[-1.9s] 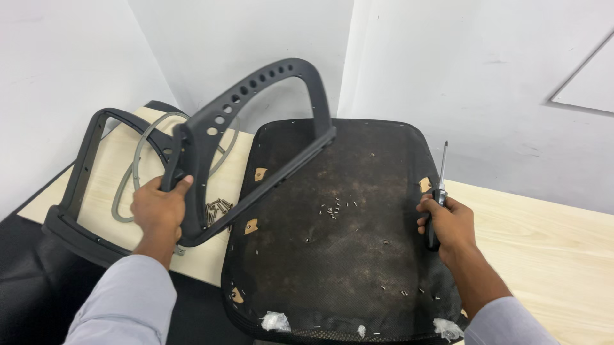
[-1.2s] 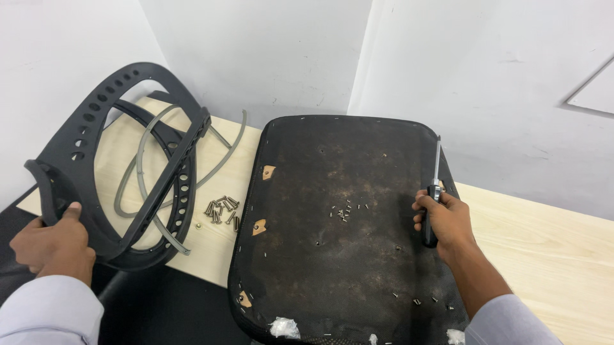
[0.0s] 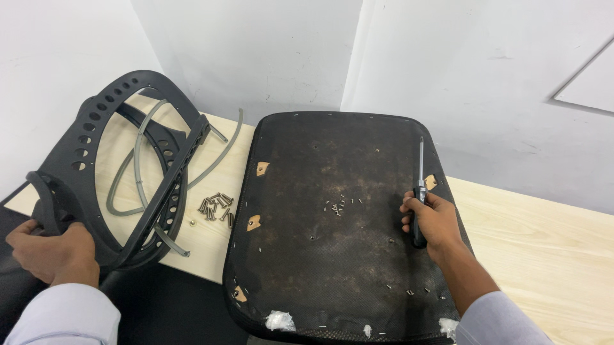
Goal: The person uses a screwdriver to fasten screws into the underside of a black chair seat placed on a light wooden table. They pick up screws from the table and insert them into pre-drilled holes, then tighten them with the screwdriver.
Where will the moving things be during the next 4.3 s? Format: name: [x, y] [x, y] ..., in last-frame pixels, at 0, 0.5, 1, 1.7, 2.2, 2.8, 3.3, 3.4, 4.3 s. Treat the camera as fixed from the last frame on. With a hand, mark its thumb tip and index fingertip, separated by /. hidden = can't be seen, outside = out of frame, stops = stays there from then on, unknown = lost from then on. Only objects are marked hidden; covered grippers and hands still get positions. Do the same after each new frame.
black-handled screwdriver: [420, 196] [421, 196] [424, 194] [406, 181] [415, 211] [410, 217] [402, 233] [403, 233] [394, 236]
left hand: [75, 234]/[31, 229] [86, 241]/[31, 234] [60, 230]/[10, 230] [227, 184]/[208, 166] [301, 228]/[285, 199] [301, 231]/[288, 203] [275, 258]/[249, 227] [279, 277]/[249, 242] [343, 238]/[326, 204]
right hand: [407, 199]/[404, 199] [408, 199]/[404, 200] [410, 198]/[407, 196] [395, 213]/[404, 188] [406, 243]/[423, 211] [410, 252]/[424, 221] [404, 267]/[416, 237] [405, 268]/[417, 238] [401, 274]/[409, 243]

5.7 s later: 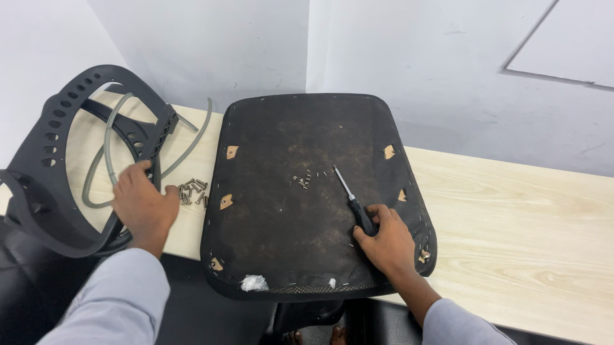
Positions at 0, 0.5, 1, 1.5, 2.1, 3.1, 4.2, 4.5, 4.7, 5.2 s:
black plastic armrest frame with holes: [142, 161] [141, 177] [134, 166] [147, 180] [154, 183] stops
black-handled screwdriver: [354, 202] [356, 203] [355, 204] [355, 202] [353, 204] [387, 196] [276, 169] [266, 179] stops
left hand: [171, 189]/[145, 163] [135, 211]/[127, 207] [128, 198]/[121, 196] [143, 216]/[130, 200] [157, 207]/[110, 177] [321, 208]/[299, 175] [283, 162]/[288, 170] [274, 173]/[278, 179] stops
right hand: [357, 230]/[370, 211] [358, 232]/[369, 217] [359, 232]/[370, 218] [354, 230]/[374, 208] [350, 232]/[377, 203] [391, 223]/[401, 209] [322, 185]/[335, 157] [309, 183]/[316, 154] [312, 177]/[328, 151] [312, 193]/[302, 175]

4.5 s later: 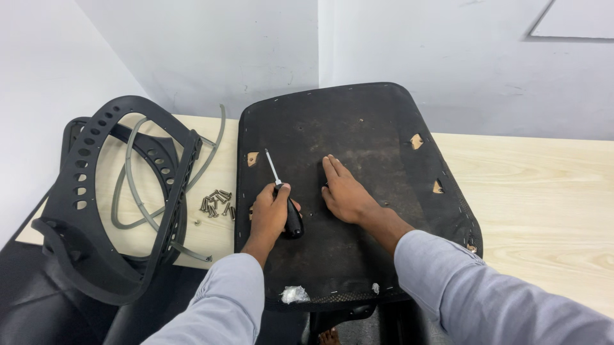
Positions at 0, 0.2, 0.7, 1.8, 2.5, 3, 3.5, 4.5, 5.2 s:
black-handled screwdriver: [280, 190] [278, 189] [277, 189] [277, 191] [316, 194] [321, 191] [318, 192] [305, 194] [307, 196]
bunch of small screws: hidden hidden hidden [326, 195] [393, 199] [489, 217] [483, 217] [499, 219] [499, 219]
bunch of small screws: [321, 188] [321, 188] [321, 188] [321, 188] [321, 188] [321, 188] [321, 188] hidden [339, 216]
left hand: [287, 183]/[291, 189] [284, 183]/[289, 189] [286, 185]/[291, 192] [284, 187]/[286, 192] [329, 201]/[323, 197] [334, 197]/[328, 193] [332, 196]/[328, 194] [318, 194]/[318, 193] [321, 197]/[321, 195]
right hand: [324, 189]/[328, 157] [326, 182]/[341, 153] [328, 199]/[317, 181] [337, 206]/[336, 206] [391, 198]/[393, 194] [489, 221]/[493, 219] [485, 225]/[483, 218] [355, 219]/[344, 200] [354, 225]/[352, 225]

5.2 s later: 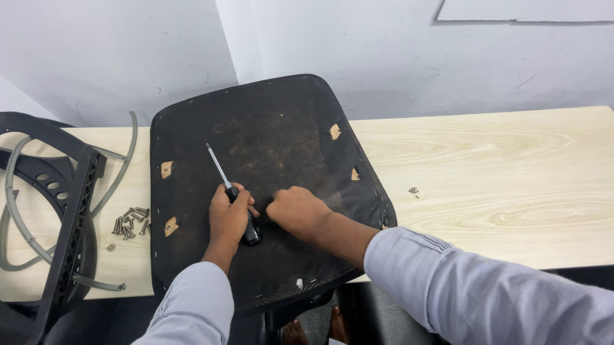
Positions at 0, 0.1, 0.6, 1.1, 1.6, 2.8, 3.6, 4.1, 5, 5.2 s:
bunch of small screws: [270, 209] [267, 207] [321, 195] [417, 187] stops
bunch of small screws: [332, 240] [332, 240] [332, 240] [332, 240] [332, 240] [321, 237] [319, 241] [332, 208] [420, 187] [418, 194]
right hand: [285, 216]/[283, 216] [287, 215]/[283, 216] [322, 199]/[325, 191] [415, 188]/[421, 185] [413, 182]/[415, 174] [328, 236]/[309, 225] [334, 250]/[324, 249] [344, 215]/[342, 214] [422, 193]/[421, 187] [415, 179]/[414, 171]

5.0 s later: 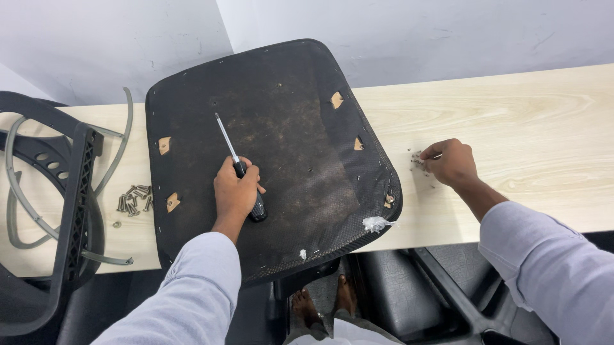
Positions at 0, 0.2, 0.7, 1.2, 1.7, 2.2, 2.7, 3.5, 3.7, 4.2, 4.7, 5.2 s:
black-handled screwdriver: [239, 168] [237, 167] [237, 169] [239, 169] [256, 166] [382, 151] [462, 155] [437, 171] [440, 170] [427, 173] stops
left hand: [254, 167]/[253, 167] [254, 168]/[253, 167] [253, 169]/[252, 168] [254, 170]/[253, 168] [269, 162]/[272, 161] [377, 131]/[388, 150] [389, 214]/[387, 195] [392, 213]/[391, 206] [392, 213]/[392, 206] [394, 215]/[390, 206] stops
right hand: [426, 166]/[425, 160] [418, 151]/[417, 142] [355, 184]/[351, 179] [395, 163]/[390, 156] [429, 169]/[426, 162] [397, 176]/[403, 141] [485, 135]/[501, 110] [450, 162]/[467, 135] [452, 162]/[471, 134] [414, 164]/[428, 130] [413, 163]/[422, 131] [431, 157]/[426, 124]

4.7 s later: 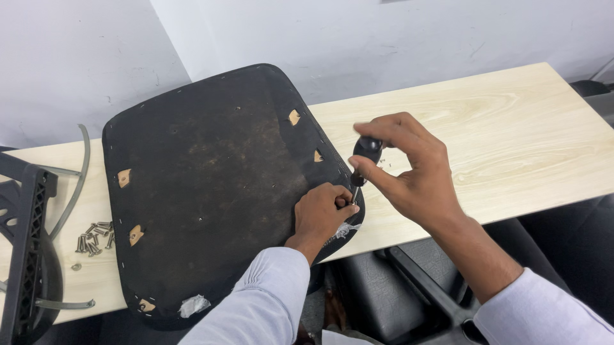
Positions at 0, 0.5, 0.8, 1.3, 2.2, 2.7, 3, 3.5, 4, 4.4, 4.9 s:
right hand: [353, 160]/[355, 130] [368, 152]/[358, 123] [373, 156]/[358, 122] [351, 167]/[346, 135] [346, 166]/[343, 141] [359, 157]/[345, 133] [357, 153]/[346, 127] [342, 167]/[339, 135] [347, 161]/[343, 133] [349, 163]/[348, 139] [359, 155]/[355, 128]

